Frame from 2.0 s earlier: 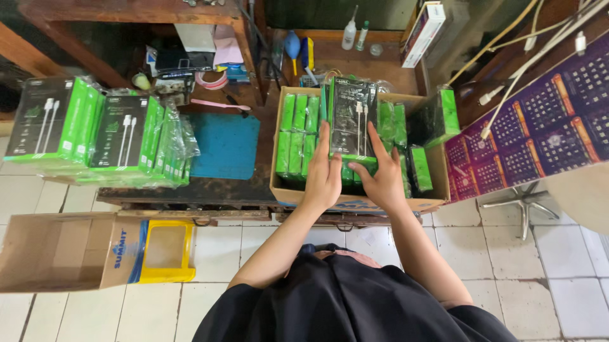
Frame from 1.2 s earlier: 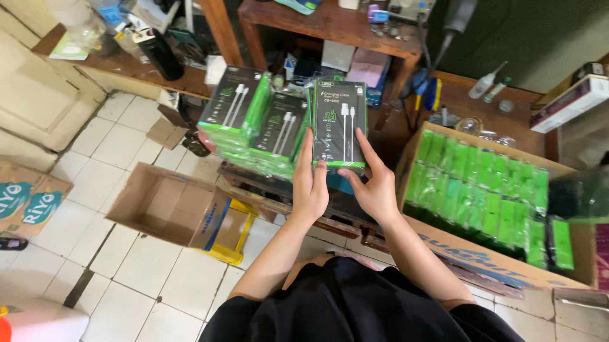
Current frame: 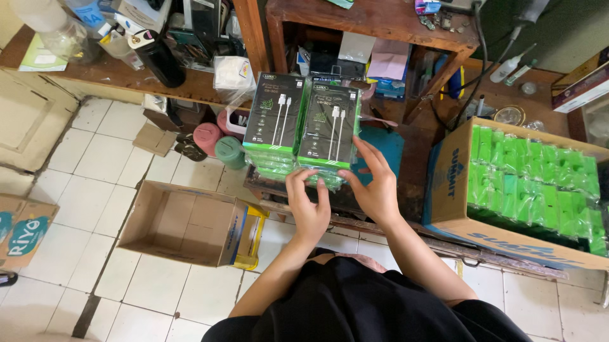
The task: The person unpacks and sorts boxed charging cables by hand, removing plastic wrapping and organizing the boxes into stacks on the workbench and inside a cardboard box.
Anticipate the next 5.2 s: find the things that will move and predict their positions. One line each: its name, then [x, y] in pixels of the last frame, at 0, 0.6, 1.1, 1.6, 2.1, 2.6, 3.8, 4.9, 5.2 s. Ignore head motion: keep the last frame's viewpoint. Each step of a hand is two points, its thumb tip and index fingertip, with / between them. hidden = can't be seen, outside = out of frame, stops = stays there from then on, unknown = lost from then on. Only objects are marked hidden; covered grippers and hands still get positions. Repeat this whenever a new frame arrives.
wrapped green and black cable box pack: outside outside outside outside outside outside [403, 181] [265, 102] [269, 102]
left hand: [320, 181]/[314, 171] [335, 186]/[328, 180] [456, 198]/[456, 188] outside outside outside [396, 146]/[399, 144] [251, 105]/[243, 86] [257, 104]/[235, 86]
right hand: [340, 173]/[357, 135] [348, 177]/[366, 142] [468, 190]/[487, 170] outside outside outside [422, 181]/[442, 145] [285, 129]/[291, 97] [288, 130]/[291, 101]

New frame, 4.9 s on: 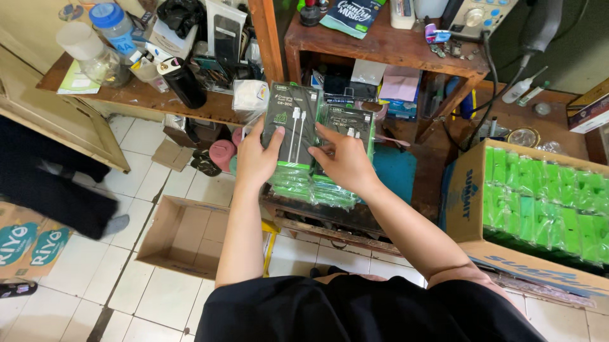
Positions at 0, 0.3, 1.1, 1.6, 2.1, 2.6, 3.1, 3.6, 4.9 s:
bunch of green and black cable boxes: outside outside outside outside outside outside outside outside [412, 131]
left hand: [280, 130]/[273, 114] [286, 130]/[266, 114] [526, 207]/[530, 195] outside outside outside outside outside [380, 185]/[360, 161]
right hand: [312, 153]/[318, 123] [315, 154]/[317, 127] [526, 206]/[541, 187] outside outside outside outside outside [427, 148]/[414, 134]

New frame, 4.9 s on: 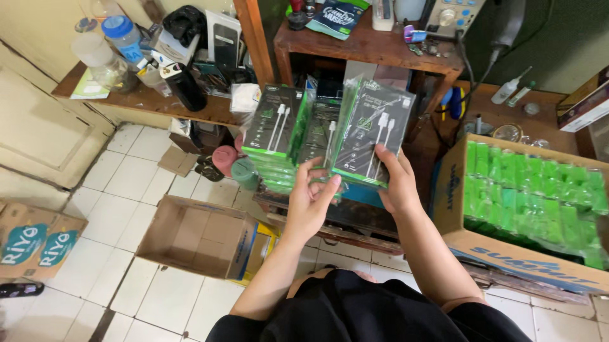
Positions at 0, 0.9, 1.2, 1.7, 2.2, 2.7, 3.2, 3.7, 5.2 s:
bunch of green and black cable boxes: [374, 133] [328, 124] [324, 125] [320, 126] [325, 118] stops
bunch of cable boxes in loose plastic: [578, 239] [578, 239] [578, 239] [578, 239] [578, 239] [578, 239] [596, 238] outside [344, 168]
left hand: [337, 180]/[322, 159] [305, 172]/[288, 155] [304, 171]/[288, 150] [302, 173]/[296, 155] [403, 201]/[401, 192] [561, 254]/[581, 220] [583, 261]/[600, 217] [602, 244]/outside [345, 186]/[321, 152]
right hand: [382, 147]/[374, 135] [338, 133]/[350, 110] [336, 134]/[345, 118] [341, 138]/[351, 115] [426, 164]/[437, 145] [592, 239]/outside [589, 250]/outside outside [360, 176]/[397, 112]

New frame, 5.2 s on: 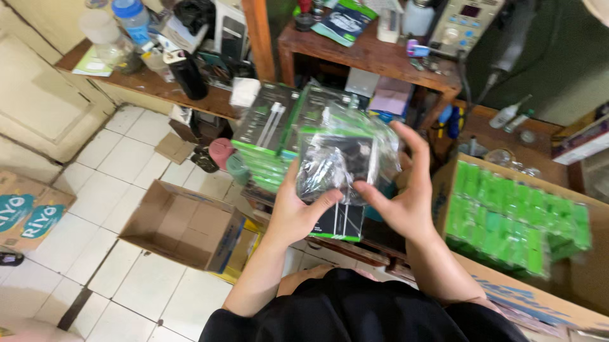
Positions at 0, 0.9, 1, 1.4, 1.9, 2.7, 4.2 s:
bunch of cable boxes in loose plastic: [341, 176] [259, 120] [262, 117] [270, 114] [268, 113] [263, 112] [277, 102]
left hand: [340, 194]/[320, 157] [237, 110]/[226, 87] [240, 110]/[232, 90] [242, 110]/[246, 101] [242, 107]/[235, 97] [239, 107]/[241, 104] [238, 95]/[253, 99]
right hand: [355, 186]/[397, 127] [265, 170]/[263, 141] [263, 169]/[264, 139] [257, 163]/[264, 138] [262, 173]/[249, 124] [267, 159]/[245, 127] [261, 145]/[258, 128]

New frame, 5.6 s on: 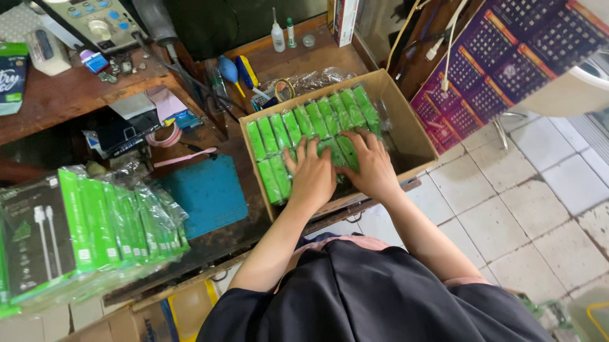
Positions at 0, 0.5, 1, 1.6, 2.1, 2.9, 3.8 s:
bunch of green and black cable boxes: [341, 154] [351, 151] [356, 140] [324, 160] [185, 219] [207, 214] [187, 225]
left hand: [330, 168]/[327, 147] [337, 172]/[335, 150] [340, 170]/[317, 131] [325, 183]/[292, 143] [172, 232]/[174, 214] [217, 241]/[227, 240] [216, 243]/[228, 244]
right hand: [340, 171]/[345, 132] [355, 175]/[357, 124] [367, 156]/[380, 107] [332, 151]/[362, 85] [198, 242]/[203, 196] [208, 219]/[218, 198] [201, 231]/[210, 208]

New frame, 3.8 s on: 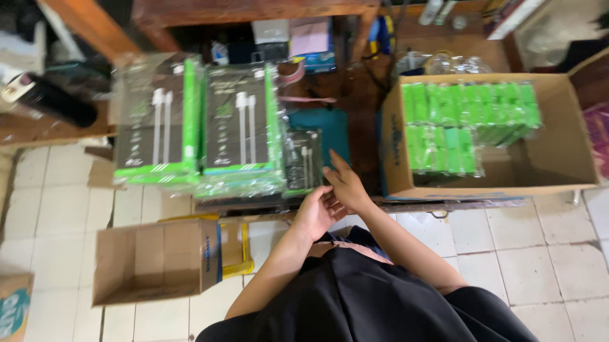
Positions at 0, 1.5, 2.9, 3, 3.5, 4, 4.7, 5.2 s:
bunch of green and black cable boxes: [460, 151] [499, 136] [348, 143] [336, 147] [321, 151] [313, 151] [299, 150] [299, 150]
left hand: [328, 185]/[335, 190] [476, 150]/[463, 129] [324, 160]/[322, 150] [315, 166]/[309, 161] [317, 187]/[320, 199] [315, 183]/[314, 191] [394, 183]/[389, 176] [422, 155]/[434, 120]
right hand: [326, 169]/[334, 150] [498, 154]/[528, 98] [359, 144]/[383, 111] [339, 154]/[350, 130] [327, 150]/[328, 143] [318, 149]/[322, 136] [413, 152]/[419, 129] [439, 160]/[467, 110]

